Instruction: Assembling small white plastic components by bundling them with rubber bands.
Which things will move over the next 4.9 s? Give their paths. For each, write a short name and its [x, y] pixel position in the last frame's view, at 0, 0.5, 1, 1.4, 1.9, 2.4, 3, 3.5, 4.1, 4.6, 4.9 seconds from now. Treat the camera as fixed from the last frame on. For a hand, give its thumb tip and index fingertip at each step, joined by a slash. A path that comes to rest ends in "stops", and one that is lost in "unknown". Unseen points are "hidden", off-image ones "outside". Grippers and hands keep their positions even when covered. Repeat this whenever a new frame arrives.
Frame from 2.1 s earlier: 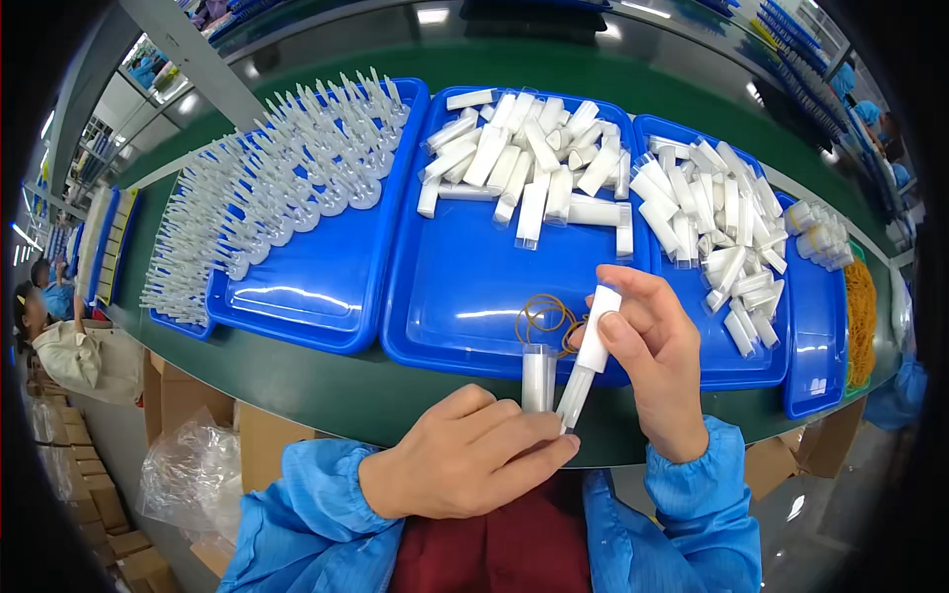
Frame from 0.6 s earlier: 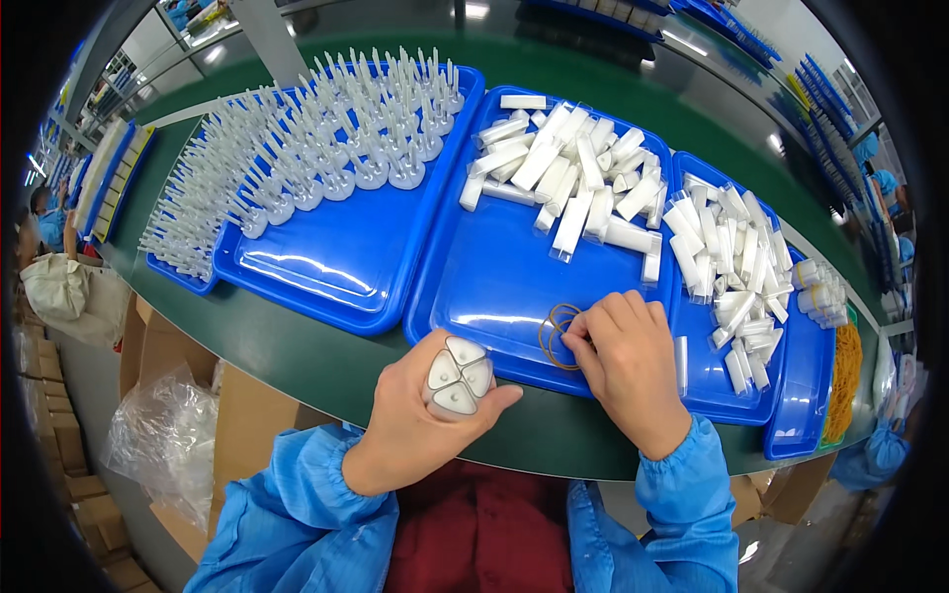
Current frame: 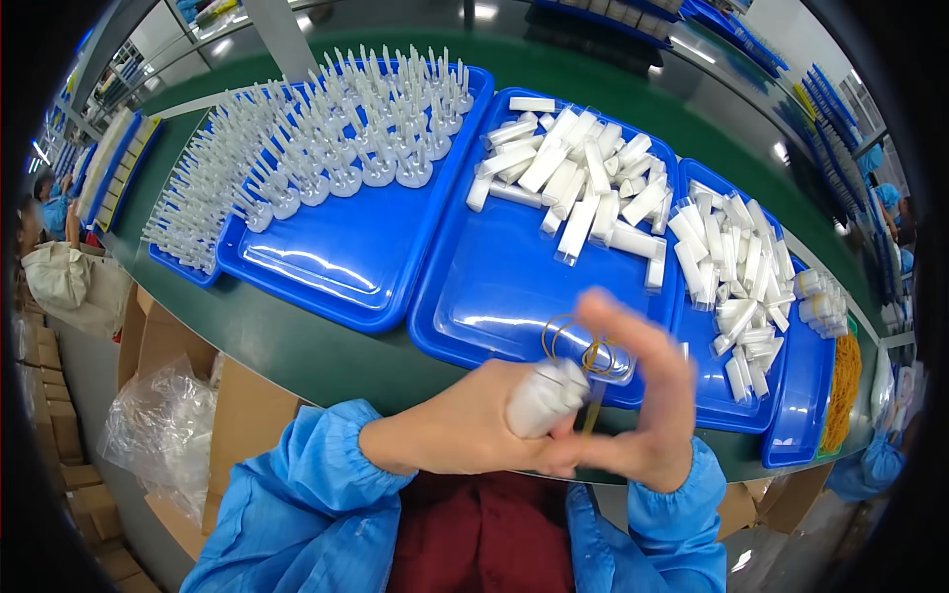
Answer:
pronged holder with white sleeves: [546, 397] [529, 379] [636, 435] [831, 328] [820, 311] [826, 320] stops
clear pronged holder: hidden hidden hidden hidden hidden [342, 164] [414, 294] [556, 386] [567, 405] [540, 380] [564, 388]
white plastic sleeve: [684, 370] [684, 370] [684, 370] [684, 370] [684, 370] [684, 370] [690, 348] [658, 333] [625, 350] [561, 374] [581, 385]
white plastic sleeve: hidden hidden hidden hidden hidden hidden hidden hidden hidden [743, 374] [720, 378]
tan rubber band: [593, 408] [634, 332] [573, 432] hidden hidden hidden hidden hidden hidden hidden hidden
left hand: [581, 447]/[573, 414] [589, 376]/[567, 346] [588, 434]/[613, 297] [511, 373]/[521, 260] [369, 262]/[369, 216] [337, 189]/[348, 174] [406, 334]/[414, 316] [542, 420]/[561, 403] [547, 438]/[563, 419] [521, 411]/[538, 406] [531, 422]/[556, 420]
right hand: [539, 460]/[591, 316] [763, 335]/[724, 269] [569, 456]/[595, 393] [834, 332]/[850, 324] [815, 319]/[825, 305] [725, 346]/[731, 339] [686, 363]/[692, 340] [655, 329]/[660, 291] [634, 346]/[645, 292] [739, 373]/[755, 357] [722, 381]/[720, 371]

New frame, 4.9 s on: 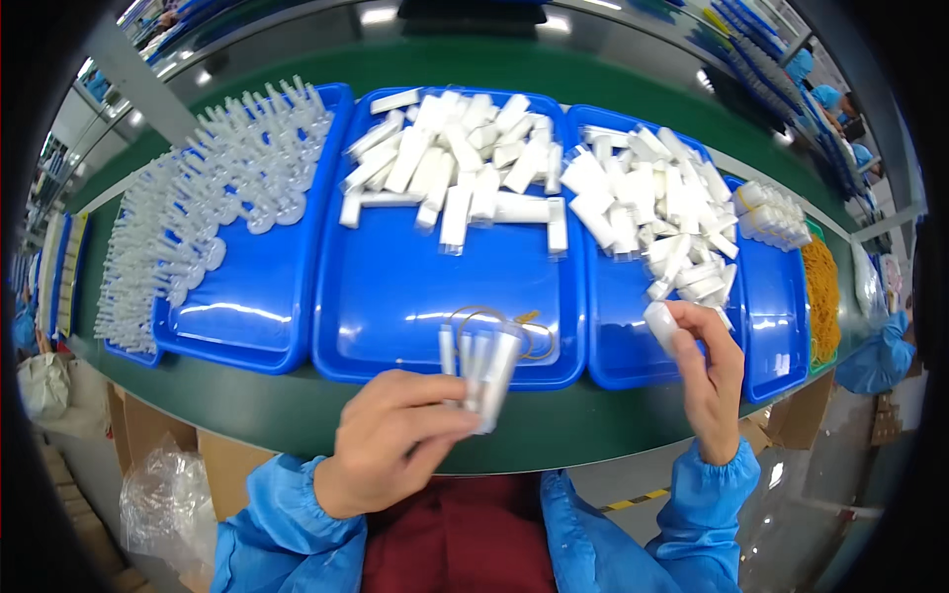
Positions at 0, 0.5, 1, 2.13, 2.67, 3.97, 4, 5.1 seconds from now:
clear pronged holder: [474, 385] [519, 441] [519, 429] [503, 415] [495, 381] [459, 404] [456, 402] [387, 417]
white plastic sleeve: [498, 377] [547, 429] hidden hidden hidden hidden hidden hidden
white plastic sleeve: [664, 328] [583, 407] [550, 430] hidden hidden hidden hidden hidden
white plastic sleeve: hidden hidden hidden [566, 350] [513, 378] hidden hidden hidden
left hand: [455, 426]/[467, 423] [491, 481]/[520, 477] [492, 463]/[501, 440] [485, 461]/[516, 453] [470, 436]/[462, 417] [461, 456]/[487, 437] [461, 450]/[478, 431] [459, 439]/[430, 423]
right hand: [667, 331]/[663, 320] [564, 366]/[575, 384] [554, 403]/[559, 390] [580, 332]/[565, 278] [593, 353]/[593, 309] [496, 372]/[498, 312] [490, 381]/[495, 319] [564, 334]/[568, 311]

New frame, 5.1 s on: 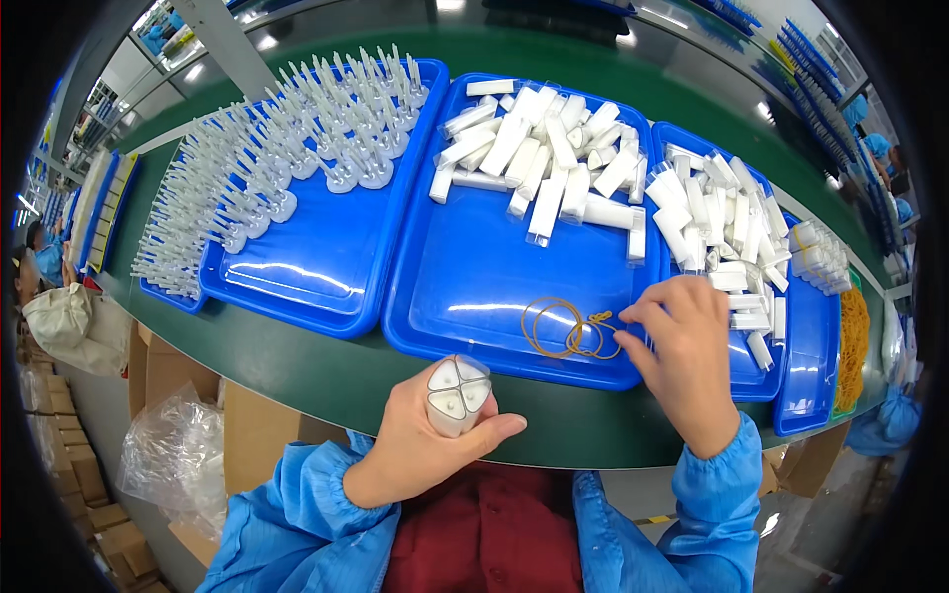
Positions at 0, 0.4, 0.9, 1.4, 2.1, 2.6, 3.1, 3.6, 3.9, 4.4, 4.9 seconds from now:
clear pronged holder: [458, 394] [455, 356] [522, 398] [498, 480] [553, 443] [627, 437] [857, 310] [843, 308] [843, 300] stops
clear pronged holder: hidden hidden hidden hidden hidden hidden hidden hidden hidden [331, 159] [344, 254]
white plastic sleeve: hidden hidden hidden hidden hidden hidden [756, 349] [756, 349] [756, 349] [758, 340] [623, 334]
tan rubber band: [598, 339] [625, 293] [632, 300] [642, 310] [528, 489] hidden hidden hidden hidden hidden hidden
left hand: [519, 427]/[492, 407] [530, 367]/[502, 333] [572, 445]/[561, 401] [554, 439]/[558, 377] [561, 438]/[585, 429] [568, 426]/[577, 294] [525, 381]/[523, 275] [410, 308]/[413, 243] [295, 260]/[299, 233] [334, 191]/[343, 171] [346, 289]/[347, 260]
right hand: [627, 338]/[637, 315] [629, 328]/[643, 313] [524, 425]/[554, 318] [718, 293]/[711, 219] [536, 520]/[512, 495] [540, 448]/[564, 387] [855, 313]/[870, 308] [842, 306]/[855, 296] [779, 346]/[789, 336] [753, 344]/[761, 335] [630, 336]/[649, 260]

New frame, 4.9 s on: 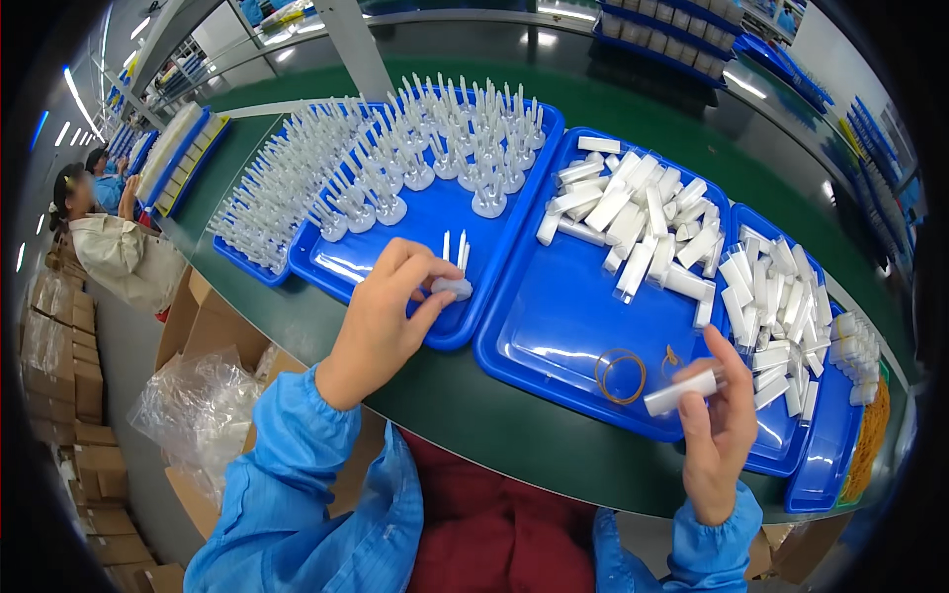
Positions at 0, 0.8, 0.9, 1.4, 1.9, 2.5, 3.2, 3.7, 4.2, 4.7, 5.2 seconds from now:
clear pronged holder: [452, 271] [598, 431] [603, 420] [565, 397] [633, 450] [620, 446] [622, 442] [619, 416] [611, 406] [625, 440] [613, 458]
white plastic sleeve: [682, 391] [648, 405] [642, 417] [588, 394] [653, 444] [638, 437] [640, 435] hidden hidden hidden hidden
white plastic sleeve: hidden hidden hidden [772, 394] [697, 398] [679, 408] [680, 417] [637, 412] [627, 405] hidden hidden
white plastic sleeve: hidden hidden hidden hidden hidden hidden hidden hidden [768, 393] [685, 391] [652, 414]
left hand: [444, 303]/[455, 277] [565, 457]/[592, 456] [567, 446]/[590, 442] [544, 428]/[568, 426] [595, 490]/[629, 485] [586, 486]/[623, 478] [585, 482]/[626, 471] [596, 455]/[619, 441] [575, 455]/[608, 436] [590, 489]/[625, 476] [586, 504]/[622, 490]
right hand: [688, 393]/[715, 332] [665, 392]/[664, 336] [649, 412]/[656, 353] [789, 405]/[790, 380] [719, 368]/[718, 335] [684, 373]/[687, 348] [663, 396]/[676, 366] [738, 393]/[764, 371] [768, 405]/[782, 381] [682, 388]/[705, 339] [641, 412]/[675, 368]

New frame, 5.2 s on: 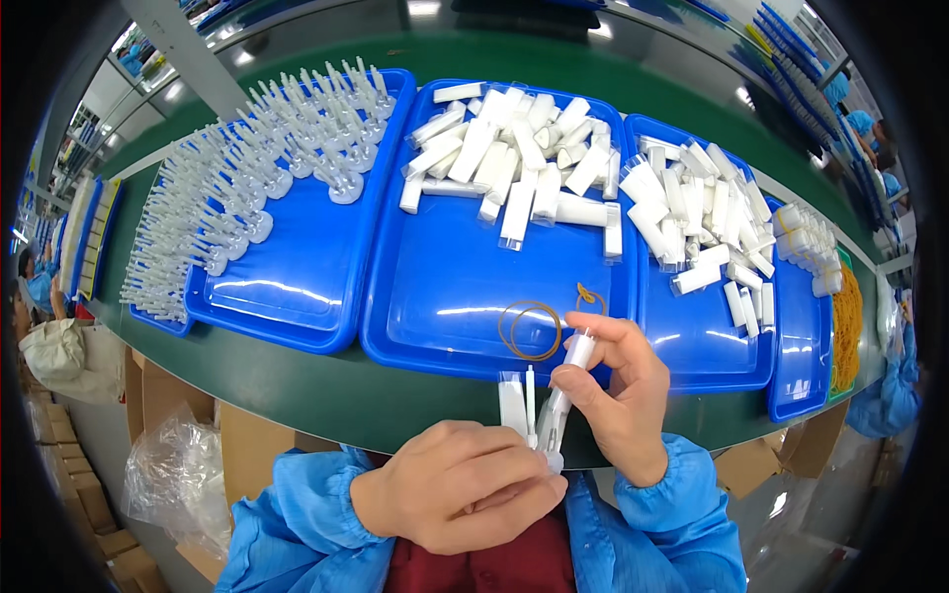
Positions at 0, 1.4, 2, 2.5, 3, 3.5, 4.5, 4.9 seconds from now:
clear pronged holder: [537, 427] [497, 386] [469, 425] [469, 424] [437, 369] [496, 425] [566, 412] [829, 274]
tan rubber band: [531, 329] [531, 329] [531, 329] [531, 329] [530, 363] [495, 372] [517, 409] [803, 283]
left hand: [524, 481]/[555, 462] [480, 442]/[523, 422] [515, 463]/[507, 354] [516, 460]/[518, 447] [511, 375]/[482, 344] [541, 428]/[543, 392] [547, 399]/[509, 256] [540, 406]/[533, 269]
right hand: [561, 366]/[587, 309] [556, 299]/[537, 253] [498, 437]/[475, 381] [512, 445]/[498, 374] [555, 351]/[564, 336] [504, 522]/[485, 373] [526, 444]/[526, 367] [792, 311]/[821, 279]

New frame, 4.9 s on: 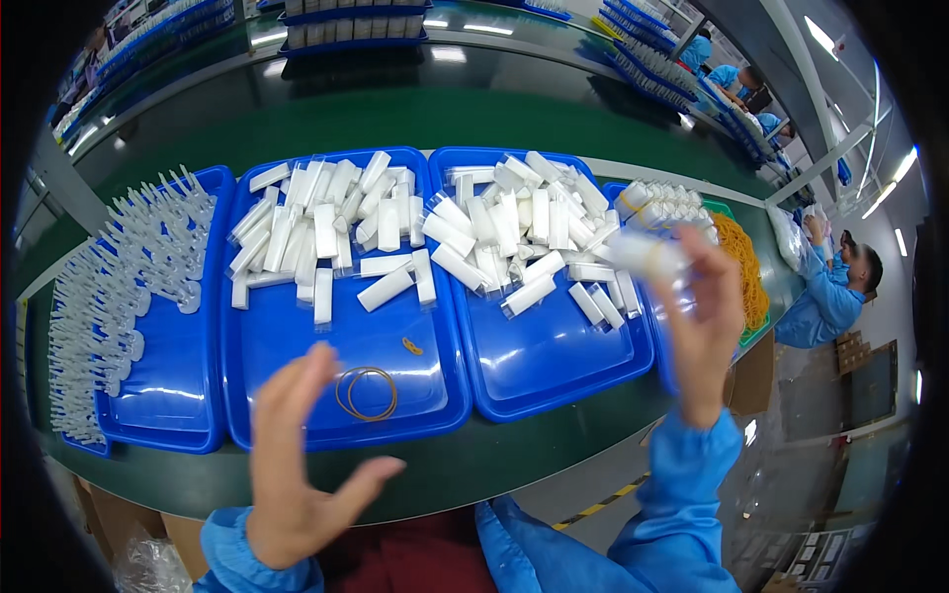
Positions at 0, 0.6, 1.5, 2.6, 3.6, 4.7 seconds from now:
clear pronged holder: [647, 256] [693, 237] [685, 258] stops
clear pronged holder: [187, 294] [187, 294] [176, 268] [342, 468] [365, 489] [331, 443]
white plastic sleeve: hidden [589, 302] [597, 309] [404, 448] [442, 453] hidden
white plastic sleeve: hidden hidden hidden hidden [409, 419] [348, 431]
left hand: [386, 464]/[318, 350] [171, 399]/[150, 356] [186, 314]/[191, 293] [346, 498]/[335, 494] [362, 516]/[371, 496] [338, 491]/[343, 472]
right hand: [648, 290]/[674, 246] [704, 238]/[711, 222] [570, 327]/[578, 314] [364, 457]/[337, 391] [375, 370]/[399, 388] [337, 321]/[343, 298]

